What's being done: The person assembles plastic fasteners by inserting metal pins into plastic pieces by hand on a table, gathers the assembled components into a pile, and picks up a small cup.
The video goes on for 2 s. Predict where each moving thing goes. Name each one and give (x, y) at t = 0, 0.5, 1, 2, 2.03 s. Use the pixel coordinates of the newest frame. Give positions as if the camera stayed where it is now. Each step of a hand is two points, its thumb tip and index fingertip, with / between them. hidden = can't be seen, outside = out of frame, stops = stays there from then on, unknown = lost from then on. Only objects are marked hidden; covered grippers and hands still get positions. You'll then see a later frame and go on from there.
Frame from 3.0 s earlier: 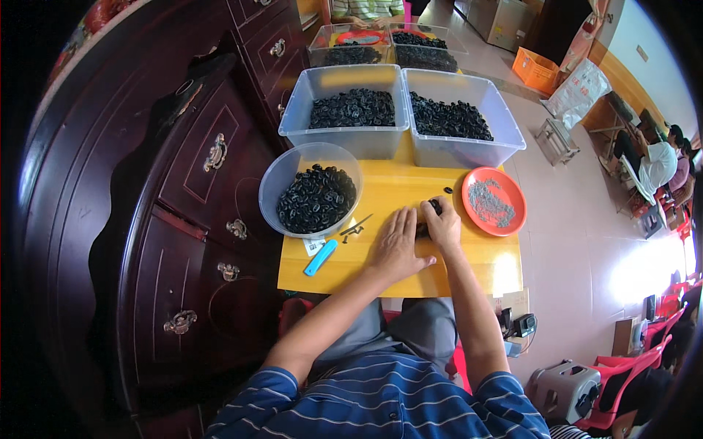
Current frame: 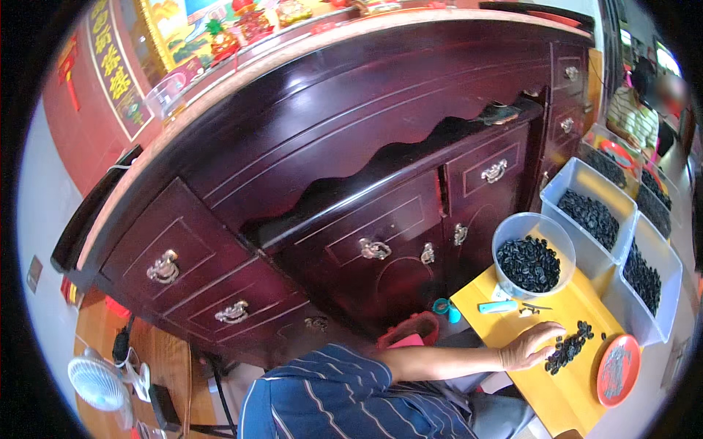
small clear plastic cup: (167, 97) (167, 97) (167, 97) (340, 256) (362, 271)
left hand: (551, 350)/(562, 332) (490, 303)/(503, 287) (141, 91)/(107, 82) (361, 279)/(359, 214) (382, 299)/(382, 242)

